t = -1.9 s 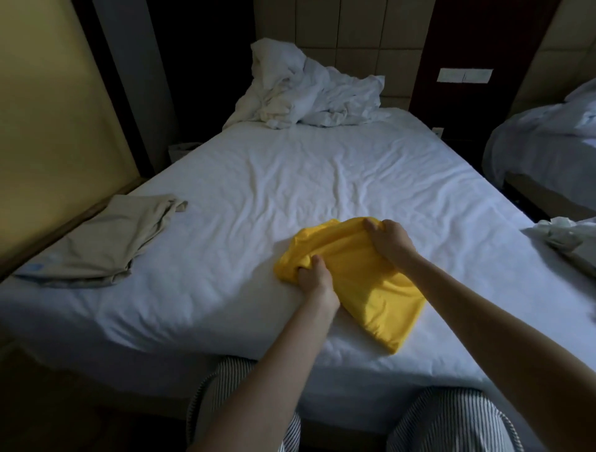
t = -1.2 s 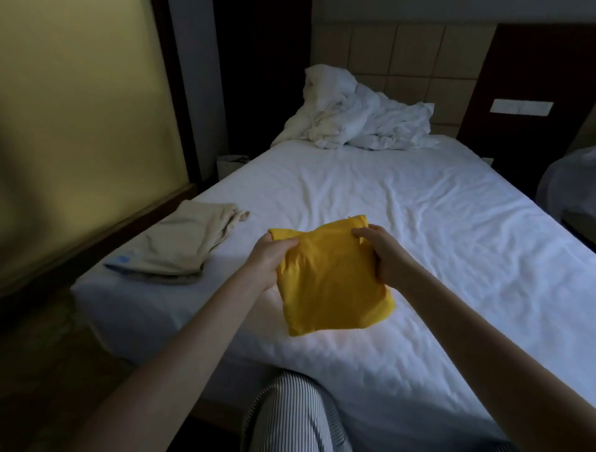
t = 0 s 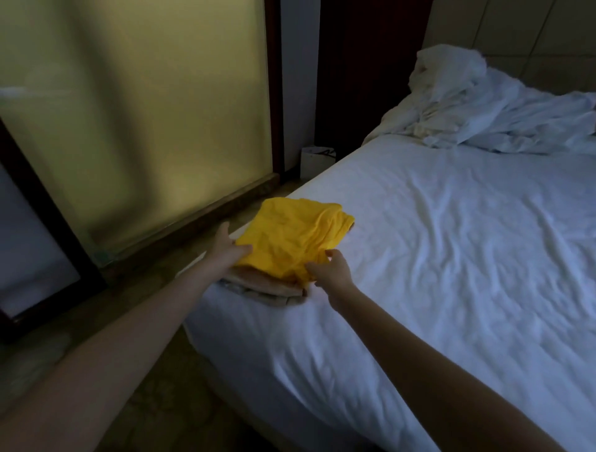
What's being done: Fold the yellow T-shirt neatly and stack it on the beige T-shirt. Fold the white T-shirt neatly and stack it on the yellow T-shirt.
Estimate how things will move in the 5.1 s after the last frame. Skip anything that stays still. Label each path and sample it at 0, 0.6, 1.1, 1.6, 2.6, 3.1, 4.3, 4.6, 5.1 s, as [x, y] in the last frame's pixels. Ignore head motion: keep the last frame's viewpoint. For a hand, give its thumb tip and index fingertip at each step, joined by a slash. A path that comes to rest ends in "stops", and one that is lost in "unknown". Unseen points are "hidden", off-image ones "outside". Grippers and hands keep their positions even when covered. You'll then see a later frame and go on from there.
yellow T-shirt: [292, 237] [278, 244] [284, 244] [274, 246] hidden hidden hidden hidden hidden
left hand: [255, 244]/[230, 222] [288, 240]/[286, 223] [315, 217]/[301, 207] [282, 239]/[282, 229] [483, 285]/[485, 299] outside unknown
right hand: [305, 263]/[321, 251] [268, 279]/[290, 248] [279, 287]/[292, 253] [281, 287]/[301, 251] [571, 320]/[547, 293] outside unknown

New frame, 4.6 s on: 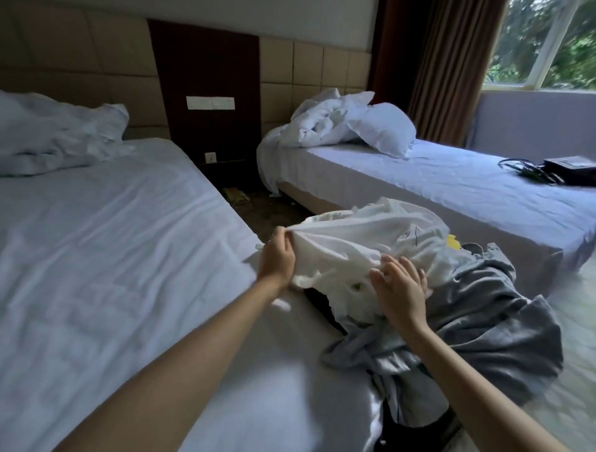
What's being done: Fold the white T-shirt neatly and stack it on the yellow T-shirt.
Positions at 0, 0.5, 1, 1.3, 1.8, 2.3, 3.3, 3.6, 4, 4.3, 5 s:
white T-shirt with black script logo: [354, 256] [220, 346] outside outside hidden outside hidden hidden hidden hidden hidden
left hand: [284, 230]/[288, 238] [53, 270]/[74, 270] outside [50, 369]/[37, 378] outside outside outside outside outside outside outside
right hand: [371, 271]/[374, 276] [186, 330]/[193, 336] outside/[25, 410] [132, 418]/[143, 376] outside outside [9, 307]/[10, 253] [53, 276]/[72, 279] outside [63, 381]/[107, 345] [20, 252]/[47, 255]

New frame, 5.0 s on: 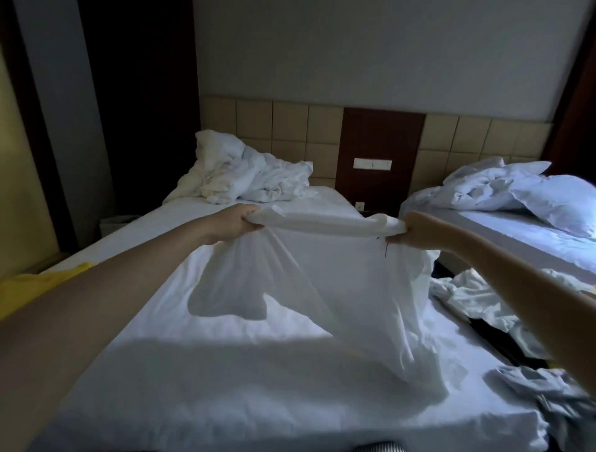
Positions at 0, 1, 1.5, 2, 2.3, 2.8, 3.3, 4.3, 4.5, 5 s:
white T-shirt with black script logo: [335, 284] [272, 261] [274, 220] [270, 255] [274, 274] [264, 219] [271, 255] [262, 314] [257, 337] [262, 360]
left hand: [267, 226]/[267, 230] [202, 219]/[202, 201] [201, 146]/[204, 142] [195, 179]/[194, 178] [193, 216]/[194, 205] [199, 164]/[190, 166] [217, 275]/[210, 272] [196, 375]/[196, 369] [188, 414]/[192, 397] outside/[186, 429]
right hand: [384, 239]/[390, 242] [336, 204]/[339, 197] [354, 158]/[358, 154] [347, 192]/[347, 187] [350, 217]/[347, 204] [339, 166]/[335, 163] [320, 276]/[323, 257] [331, 383]/[339, 370] [342, 408]/[346, 402] [353, 451]/[352, 436]

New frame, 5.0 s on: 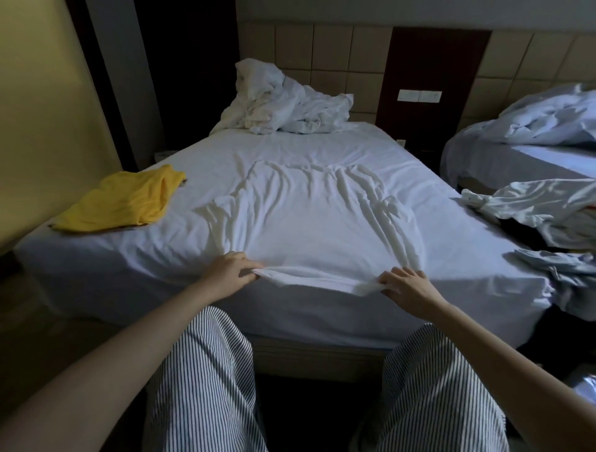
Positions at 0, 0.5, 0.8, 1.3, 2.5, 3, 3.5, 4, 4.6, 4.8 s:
white T-shirt with black script logo: [315, 226] [312, 223] [317, 225] [305, 225] [326, 225] [325, 223] [319, 226] [329, 217] [319, 218] [316, 218]
left hand: [258, 275]/[260, 266] [218, 236]/[212, 231] [211, 222]/[211, 228] [172, 226]/[173, 219] [265, 218]/[265, 210] [283, 231]/[284, 221] [367, 223]/[366, 225] [432, 212]/[419, 210] [371, 220]/[371, 216] [352, 229]/[351, 226]
right hand: [383, 288]/[384, 281] [299, 273]/[294, 245] [232, 287]/[231, 246] [214, 264]/[208, 253] [287, 231]/[287, 222] [316, 228]/[313, 219] [407, 238]/[412, 243] [436, 238]/[446, 241] [414, 264]/[408, 242] [414, 270]/[392, 248]

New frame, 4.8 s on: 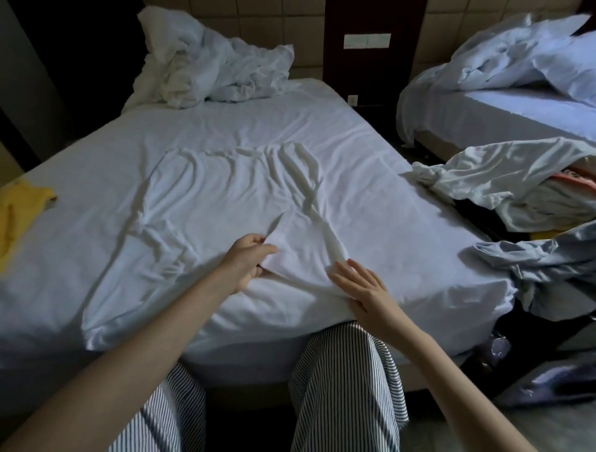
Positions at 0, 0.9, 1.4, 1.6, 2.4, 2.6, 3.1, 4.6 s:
white T-shirt with black script logo: [223, 242] [227, 239] [219, 254] [219, 254] [208, 262] [190, 299] [202, 325] [237, 260]
left hand: [275, 248]/[273, 244] [276, 244]/[273, 242] [196, 302]/[195, 288] [118, 374]/[161, 314] [107, 327]/[112, 346] [54, 348]/[27, 417] outside/[65, 345] [145, 182]/[145, 187]
right hand: [353, 299]/[327, 268] [335, 327]/[322, 273] [336, 321]/[318, 291] [333, 331]/[310, 294] [334, 296]/[335, 309] [333, 314]/[344, 337] [340, 257]/[340, 289] [311, 166]/[317, 166]

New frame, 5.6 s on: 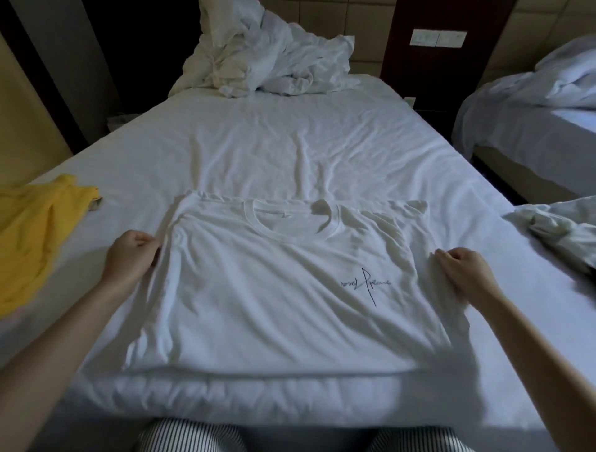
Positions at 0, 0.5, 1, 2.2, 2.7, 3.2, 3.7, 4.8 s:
white T-shirt with black script logo: [298, 284] [298, 281] [295, 295] [295, 303] [332, 309] [398, 309] [399, 306] [380, 294]
left hand: [158, 238]/[157, 242] [143, 271]/[141, 286] [116, 319]/[114, 329] [104, 349]/[111, 339] [214, 283]/[217, 278] [522, 370]/[514, 382] [372, 246]/[374, 248] [357, 251]/[349, 246]
right hand: [436, 252]/[440, 271] [459, 273]/[459, 291] [485, 343]/[497, 368] [486, 377]/[484, 371] [495, 378]/[505, 380] [506, 380]/[510, 398] [489, 373]/[504, 390] [480, 314]/[485, 287]

